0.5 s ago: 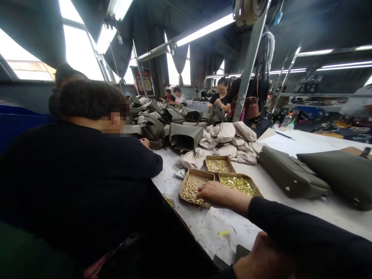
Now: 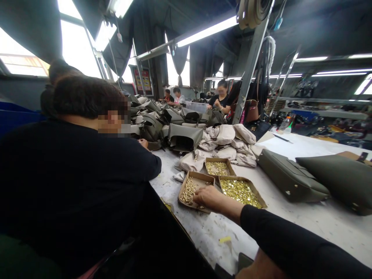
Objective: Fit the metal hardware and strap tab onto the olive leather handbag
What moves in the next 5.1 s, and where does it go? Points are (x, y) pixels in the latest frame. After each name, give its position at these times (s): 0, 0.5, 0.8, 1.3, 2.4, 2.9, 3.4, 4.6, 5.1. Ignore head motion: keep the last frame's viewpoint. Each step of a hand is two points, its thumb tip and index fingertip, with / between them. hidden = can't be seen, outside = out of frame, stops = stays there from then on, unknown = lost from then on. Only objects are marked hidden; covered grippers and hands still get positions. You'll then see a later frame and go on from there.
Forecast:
small gold stud: hidden (201, 182) (268, 171) outside hidden hidden hidden hidden hidden
right hand: (199, 200)/(198, 205) (207, 185)/(202, 186) (269, 171)/(265, 177) outside outside outside outside outside outside

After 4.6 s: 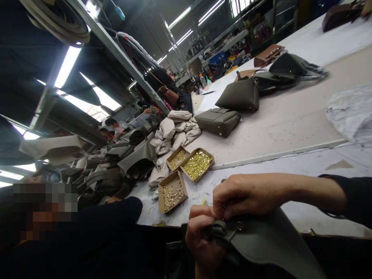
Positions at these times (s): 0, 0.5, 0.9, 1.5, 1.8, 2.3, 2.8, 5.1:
olive leather handbag with buckle tab: (259, 246) (258, 247) (258, 244) (259, 238) (251, 225) (257, 218) (259, 218) (270, 206)
left hand: (228, 231)/(213, 225) (227, 228)/(213, 225) (225, 224)/(212, 223) (224, 209)/(216, 204) (223, 180)/(218, 170) (232, 170)/(235, 165) (231, 171)/(234, 165) (255, 153)/(255, 150)
right hand: (224, 222)/(223, 225) (220, 222)/(225, 224) (226, 216)/(227, 222) (223, 202)/(228, 207) (226, 166)/(227, 165) (242, 178)/(240, 182) (241, 177)/(242, 180) (275, 152)/(262, 154)

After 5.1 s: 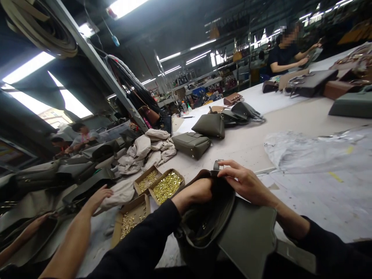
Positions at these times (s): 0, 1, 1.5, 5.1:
olive leather handbag with buckle tab: (224, 229) (224, 232) (209, 224) hidden
left hand: (215, 177)/(216, 175) (219, 199)/(224, 203) (202, 196)/(206, 198) unknown
right hand: (229, 177)/(220, 178) (221, 184)/(213, 187) unknown

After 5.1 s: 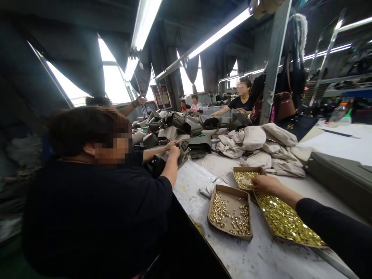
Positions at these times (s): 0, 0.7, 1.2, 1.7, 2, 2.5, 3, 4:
small gold screw: hidden (255, 173) (310, 178) hidden hidden hidden hidden hidden
right hand: (254, 188)/(256, 187) (250, 173)/(254, 175) (305, 180)/(306, 180) unknown

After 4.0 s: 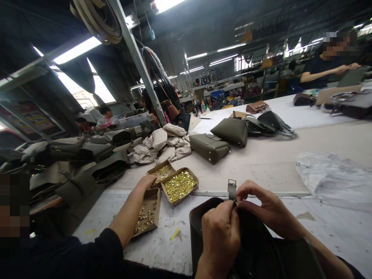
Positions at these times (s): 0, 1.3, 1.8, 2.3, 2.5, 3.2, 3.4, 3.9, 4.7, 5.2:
olive leather handbag with buckle tab: (253, 246) (251, 249) (251, 254) (256, 258) (255, 259) (251, 255) (245, 255) (242, 255) (240, 248) (245, 243)
small gold screw: (235, 203) (232, 206) (234, 207) (236, 207) (230, 206) (222, 209) (218, 209) (222, 209) hidden hidden
left hand: (234, 210)/(242, 212) (234, 214)/(239, 216) (220, 206)/(227, 202) (233, 211)/(238, 210) (227, 208)/(231, 210) (219, 214)/(223, 215) (216, 212)/(221, 214) (220, 210)/(221, 211) (226, 207)/(228, 205) (228, 207)/(231, 205)
right hand: (238, 201)/(237, 198) (232, 204)/(234, 209) (240, 204)/(240, 206) (242, 208)/(239, 209) (246, 229)/(233, 204) (242, 207)/(227, 206) (236, 204)/(225, 204) (227, 198)/(222, 197) (226, 193)/(223, 193) (229, 194)/(225, 194)

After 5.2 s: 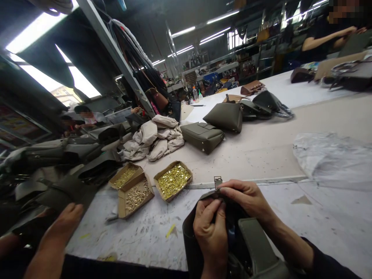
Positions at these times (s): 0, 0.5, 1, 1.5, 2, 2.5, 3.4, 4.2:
left hand: (220, 205)/(224, 203) (220, 204)/(223, 204) (220, 204)/(223, 204) (220, 203)/(220, 205) (221, 202)/(219, 208) (218, 202)/(219, 208) (211, 202)/(212, 190) (220, 210)/(224, 210)
right hand: (221, 191)/(217, 190) (222, 192)/(219, 192) (223, 192)/(219, 193) (224, 193)/(219, 194) (225, 195)/(220, 195) (224, 194)/(220, 195) (226, 208)/(221, 203) (243, 209)/(230, 212)

